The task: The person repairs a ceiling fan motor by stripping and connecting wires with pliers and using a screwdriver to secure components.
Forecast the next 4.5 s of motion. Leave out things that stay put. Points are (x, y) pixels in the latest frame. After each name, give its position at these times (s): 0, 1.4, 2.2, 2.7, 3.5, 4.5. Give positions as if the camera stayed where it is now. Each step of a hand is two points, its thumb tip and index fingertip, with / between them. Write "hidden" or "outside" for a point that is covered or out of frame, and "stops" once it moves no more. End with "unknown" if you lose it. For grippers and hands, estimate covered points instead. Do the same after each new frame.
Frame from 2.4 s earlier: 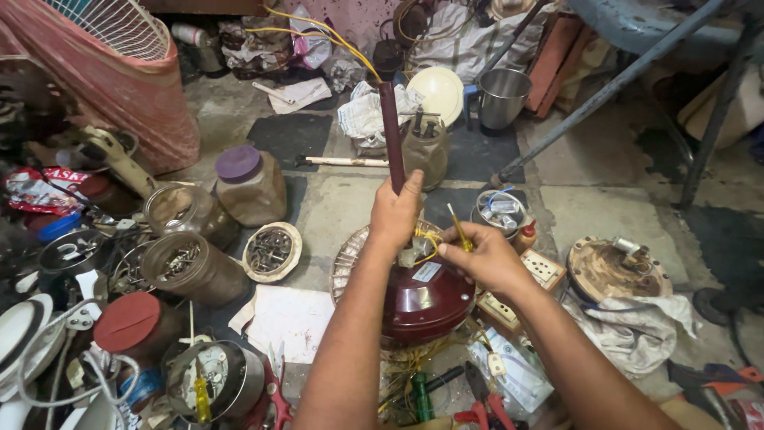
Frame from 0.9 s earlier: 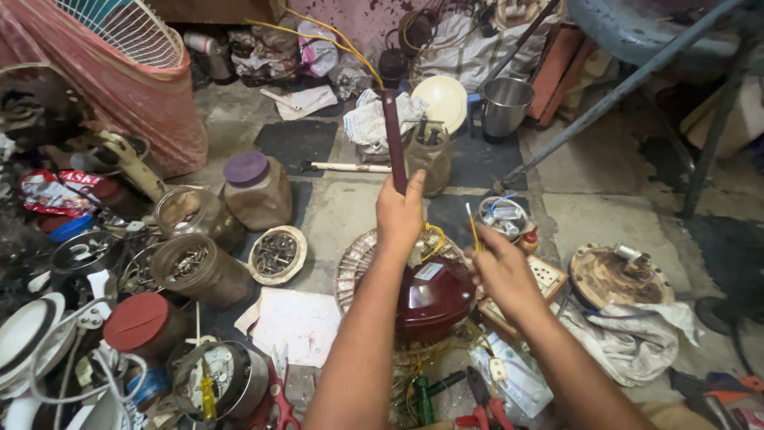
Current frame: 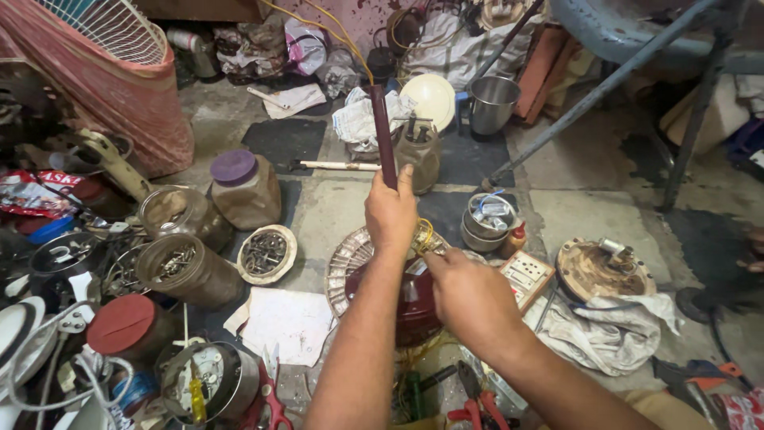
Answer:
small yellow-handled screwdriver: (421, 253) hidden (454, 248) (448, 243) (445, 243) (453, 229)
left hand: (409, 166)/(394, 173) (409, 166)/(396, 177) (413, 176)/(411, 199) (416, 176)/(413, 202) (414, 177)/(413, 200) (408, 167)/(403, 176)
right hand: (439, 278)/(435, 264) (432, 263)/(435, 254) (438, 262)/(435, 252) (427, 253)/(430, 247) (421, 255)/(427, 250) (463, 257)/(456, 227)

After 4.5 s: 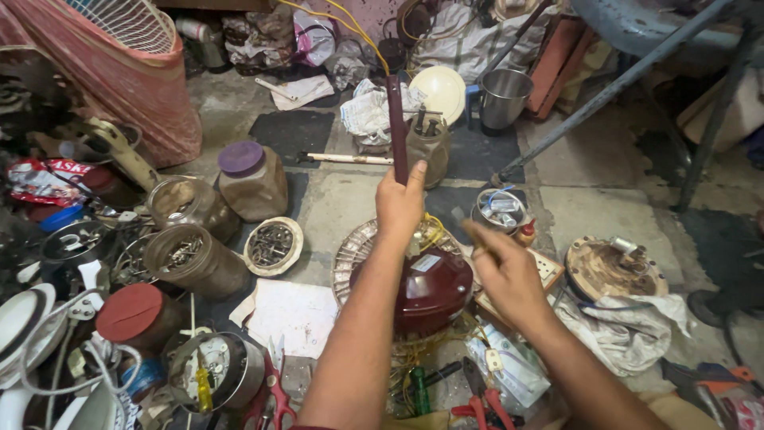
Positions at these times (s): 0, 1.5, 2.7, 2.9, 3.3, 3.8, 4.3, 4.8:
small yellow-handled screwdriver: (467, 227) hidden (459, 243) (453, 242) (449, 246) (454, 241) (481, 238) (472, 226)
left hand: (422, 163)/(417, 172) (424, 164)/(414, 172) (430, 172)/(429, 182) (431, 173)/(430, 184) (431, 171)/(428, 183) (435, 179)/(442, 188) (424, 172)/(429, 192) (420, 170)/(423, 188)
right hand: (477, 256)/(470, 225) (444, 263)/(447, 257) (438, 256)/(439, 245) (436, 254)/(434, 243) (431, 254)/(435, 248) (431, 252)/(437, 246) (458, 248)/(463, 237) (449, 242)/(457, 219)

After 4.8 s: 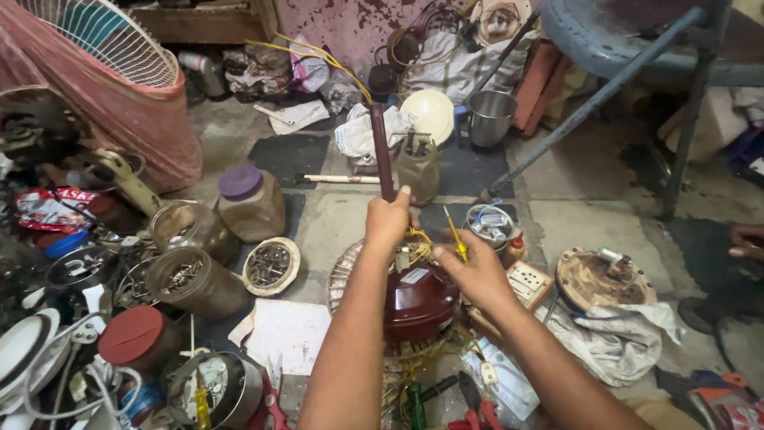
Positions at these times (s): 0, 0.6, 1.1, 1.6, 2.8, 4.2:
small yellow-handled screwdriver: (457, 239) (449, 240) (442, 271) hidden hidden (435, 273)
right hand: (436, 255)/(443, 232) (459, 257)/(456, 244) (442, 282)/(436, 262) (440, 275)/(434, 268) (431, 271)/(432, 257) (431, 283)/(438, 271)

